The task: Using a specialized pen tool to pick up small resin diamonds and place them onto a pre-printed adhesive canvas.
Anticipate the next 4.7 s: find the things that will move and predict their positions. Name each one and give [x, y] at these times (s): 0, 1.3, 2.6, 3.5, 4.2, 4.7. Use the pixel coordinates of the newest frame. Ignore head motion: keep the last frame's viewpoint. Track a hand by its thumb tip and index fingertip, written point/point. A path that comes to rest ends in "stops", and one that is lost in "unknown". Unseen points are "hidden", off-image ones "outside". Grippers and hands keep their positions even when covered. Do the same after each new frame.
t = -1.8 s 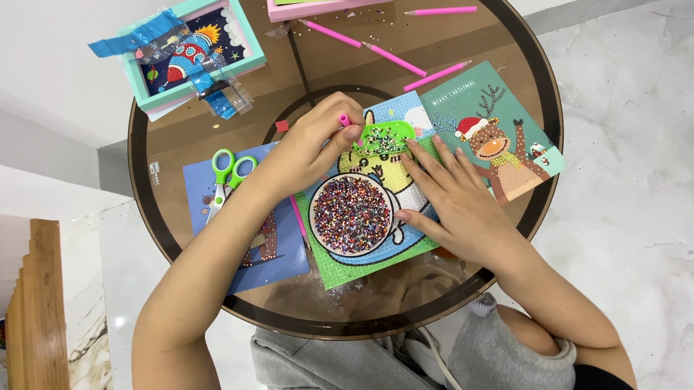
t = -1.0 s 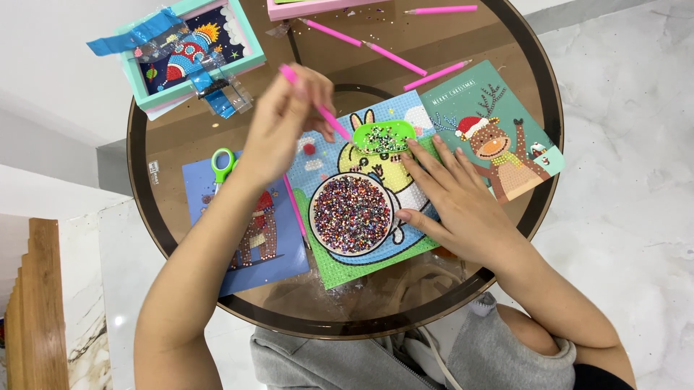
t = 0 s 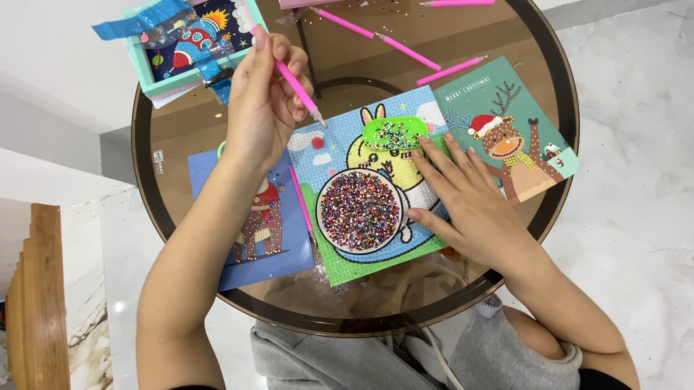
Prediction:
pink diamond painting pen: [288, 76] [281, 78] [276, 84] [293, 71] [294, 69] [274, 53]
small red wax square: [290, 117] [290, 117] [279, 131] [327, 93] [341, 91] [359, 80]
left hand: [262, 35]/[284, 61] [290, 59]/[273, 84] [284, 63]/[283, 90] [293, 66]/[301, 69] [291, 63]/[296, 63] [246, 34]/[263, 28]
right hand: [408, 214]/[412, 150] [413, 212]/[408, 155] [409, 219]/[406, 157] [375, 96]/[373, 74] [348, 90]/[350, 101] [368, 77]/[371, 86]

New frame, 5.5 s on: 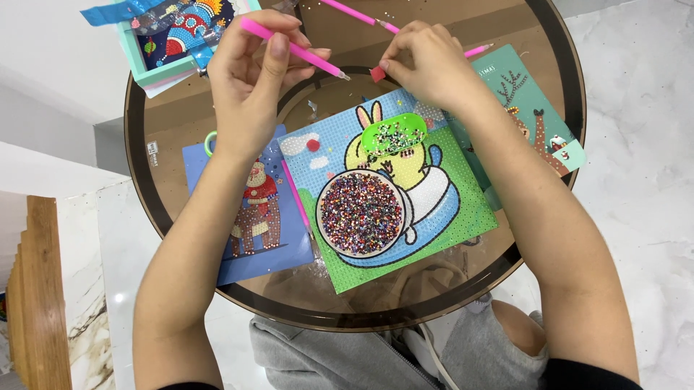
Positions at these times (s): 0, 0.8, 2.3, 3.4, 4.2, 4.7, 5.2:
pink diamond painting pen: [295, 50] [280, 46] [364, 116] [365, 119] [363, 118] [358, 110] [364, 117]
left hand: [283, 39]/[294, 30] [260, 23]/[263, 26] [368, 120]/[368, 107] [369, 125]/[368, 111] [367, 123]/[369, 110] [361, 113]/[360, 99] [367, 120]/[367, 109]
right hand: [388, 63]/[383, 72] [387, 63]/[387, 68] [401, 277]/[404, 170] stops

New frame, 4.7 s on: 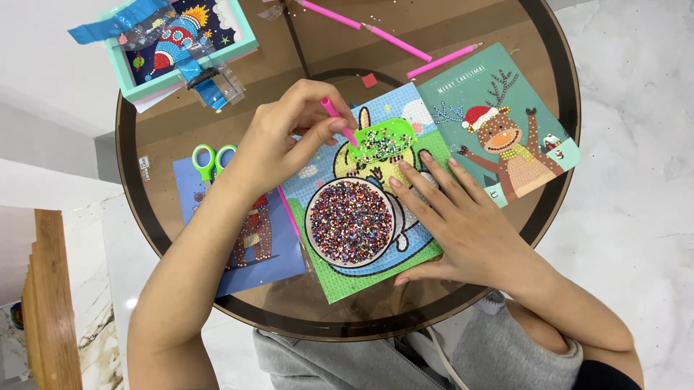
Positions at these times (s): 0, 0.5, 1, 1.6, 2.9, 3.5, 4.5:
pink diamond painting pen: [340, 122] [348, 129] [348, 129] [307, 90] [263, 123] stops
left hand: [343, 126]/[342, 111] [351, 132]/[350, 121] [351, 132]/[350, 119] [290, 60]/[298, 50] [266, 107]/[272, 109] [268, 113]/[271, 114] [268, 115]/[271, 116]

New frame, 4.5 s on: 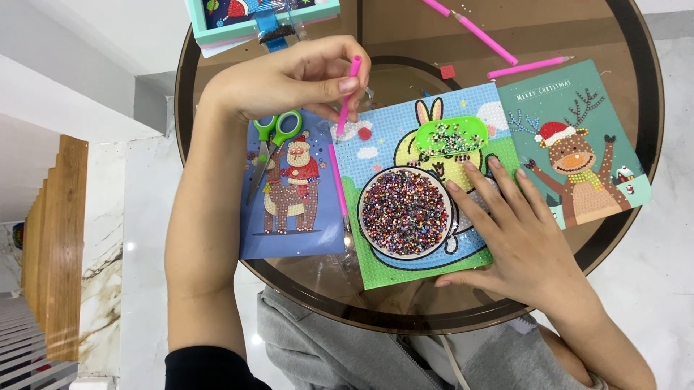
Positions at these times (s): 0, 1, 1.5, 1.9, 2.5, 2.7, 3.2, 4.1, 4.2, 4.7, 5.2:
pink diamond painting pen: [348, 96] [411, 94] [424, 105] [435, 116] [435, 116] [435, 116] [434, 113] [406, 68] [405, 68] [370, 55] [348, 81]
left hand: [355, 86]/[355, 88] [419, 93]/[418, 87] [430, 101]/[428, 97] [439, 115]/[439, 115] [438, 115]/[441, 116] [438, 113]/[441, 116] [437, 109]/[438, 107] [394, 35]/[400, 32] [393, 37]/[403, 34] [367, 23]/[378, 22] [367, 34]/[364, 62]
right hand: [436, 286]/[448, 184] [432, 287]/[446, 186] [432, 288]/[447, 185] [432, 288]/[447, 186] [433, 289]/[447, 185] [433, 288]/[448, 186] [433, 288]/[448, 186] [433, 290]/[449, 187] [433, 290]/[449, 187] [441, 291]/[450, 187] [448, 275]/[452, 187]

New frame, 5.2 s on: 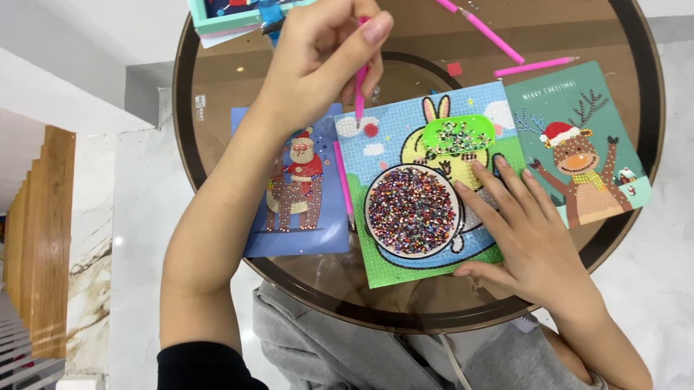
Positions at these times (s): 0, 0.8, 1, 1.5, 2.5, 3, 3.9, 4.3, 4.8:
pink diamond painting pen: [360, 74] [315, 86] [317, 88] [315, 85] [315, 86] [305, 97] [298, 103] [295, 104] [292, 106]
left hand: [383, 24]/[376, 54] [365, 17]/[324, 81] [361, 29]/[320, 85] [352, 31]/[314, 87] [350, 32]/[310, 86] [344, 42]/[303, 83] [330, 49]/[300, 84] [318, 58]/[297, 96] [309, 60]/[296, 99]

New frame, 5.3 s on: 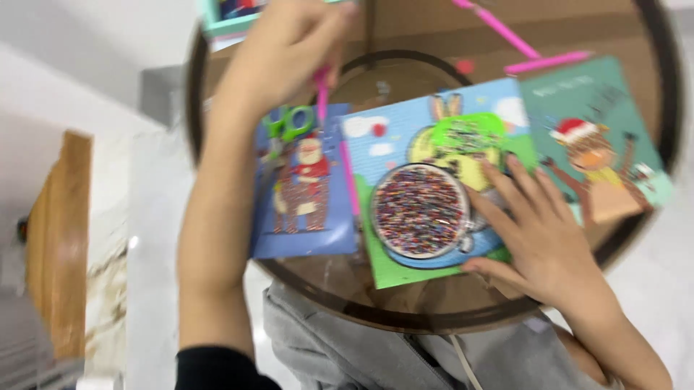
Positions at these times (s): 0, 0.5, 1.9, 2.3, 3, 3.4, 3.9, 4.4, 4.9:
pink diamond painting pen: [322, 85] [399, 82] [445, 165] [440, 159] [431, 158] [434, 162] [433, 153] [430, 152] [427, 149]
left hand: [352, 10]/[331, 79] [376, 17]/[364, 74] [451, 116]/[422, 152] [450, 113]/[418, 150] [436, 113]/[399, 152] [451, 124]/[424, 167] [452, 139]/[434, 169] [450, 141]/[432, 166] [446, 138]/[428, 163]
right hand: [460, 269]/[465, 187] [452, 265]/[461, 183] [450, 304]/[442, 207] [567, 318]/[559, 190] outside/[672, 156] [523, 296]/[502, 260] [521, 269]/[503, 250] outside [585, 343]/[601, 343]

